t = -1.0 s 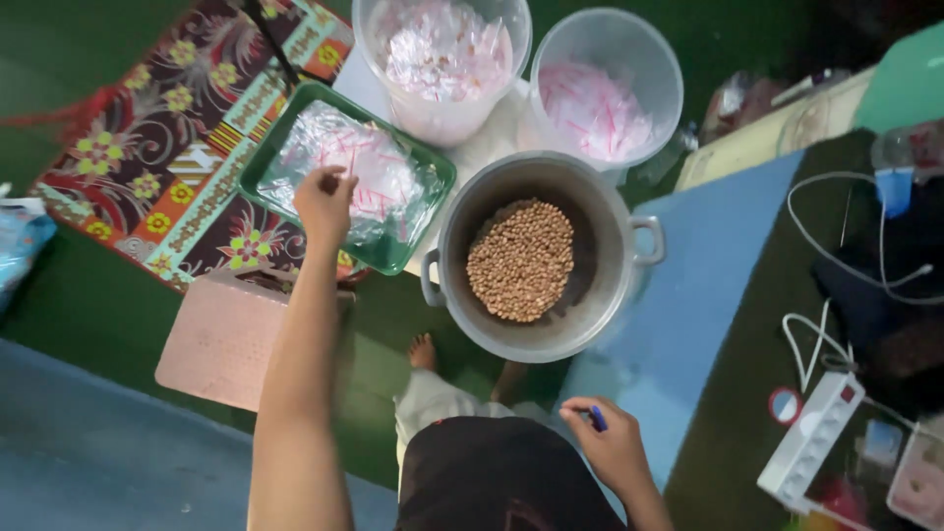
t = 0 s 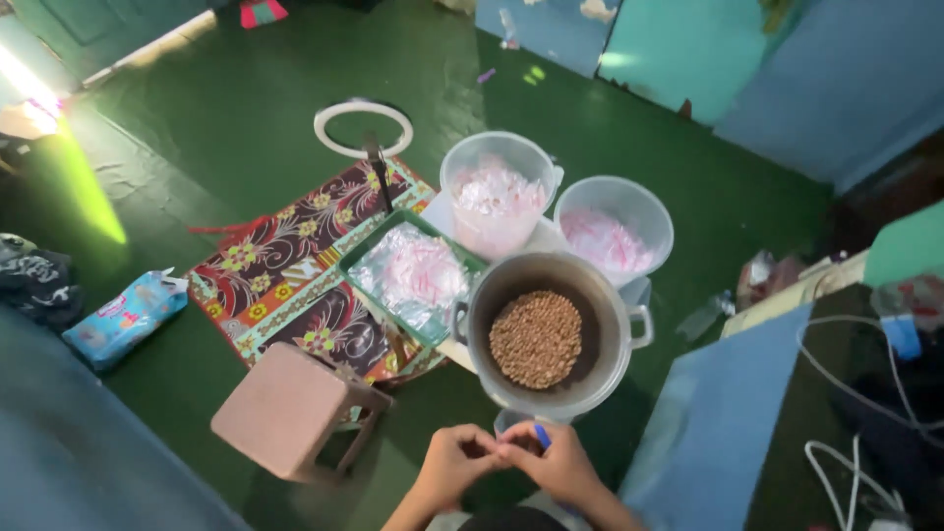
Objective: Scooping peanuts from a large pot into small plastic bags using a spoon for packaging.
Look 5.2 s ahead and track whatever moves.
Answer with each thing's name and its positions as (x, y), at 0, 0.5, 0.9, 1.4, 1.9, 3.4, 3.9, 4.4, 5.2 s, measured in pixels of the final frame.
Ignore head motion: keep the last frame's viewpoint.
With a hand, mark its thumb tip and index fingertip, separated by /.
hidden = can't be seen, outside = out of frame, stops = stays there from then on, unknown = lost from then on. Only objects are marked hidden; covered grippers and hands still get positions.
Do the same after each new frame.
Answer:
blue plastic spoon: (541, 435) (582, 450) (616, 413) (574, 306) (568, 318) (595, 316) (638, 326) (533, 402) (632, 392)
small clear plastic bag: (501, 441) (536, 443) (566, 445) (518, 374) (489, 358) (525, 318) (549, 318) (496, 392) (540, 339)
left hand: (503, 461)/(495, 459) (494, 453)/(511, 433) (548, 464)/(557, 450) (509, 388)/(511, 384) (481, 366)/(484, 366) (519, 322)/(516, 306) (542, 321)/(543, 315) (490, 397)/(495, 392) (528, 344)/(520, 339)
right hand: (507, 454)/(504, 448) (514, 447)/(530, 446) (598, 425)/(595, 424) (596, 323)/(588, 310) (595, 339)/(586, 329) (631, 353)/(623, 341) (692, 399)/(660, 363) (502, 399)/(504, 401) (588, 389)/(593, 387)

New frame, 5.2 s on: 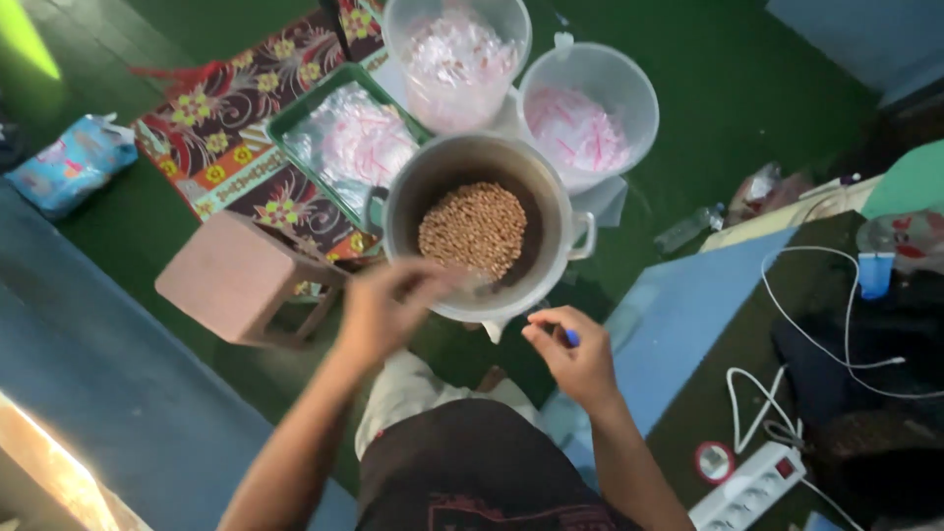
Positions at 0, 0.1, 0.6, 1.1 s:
blue plastic spoon: (569, 338) (589, 336) (539, 343) (494, 364)
left hand: (450, 285)/(445, 277) (359, 218)/(352, 222) (414, 72)/(427, 45) (408, 174)/(394, 157)
right hand: (525, 330)/(530, 328) (548, 326)/(551, 329) (509, 336)/(510, 335) (468, 360)/(471, 353)

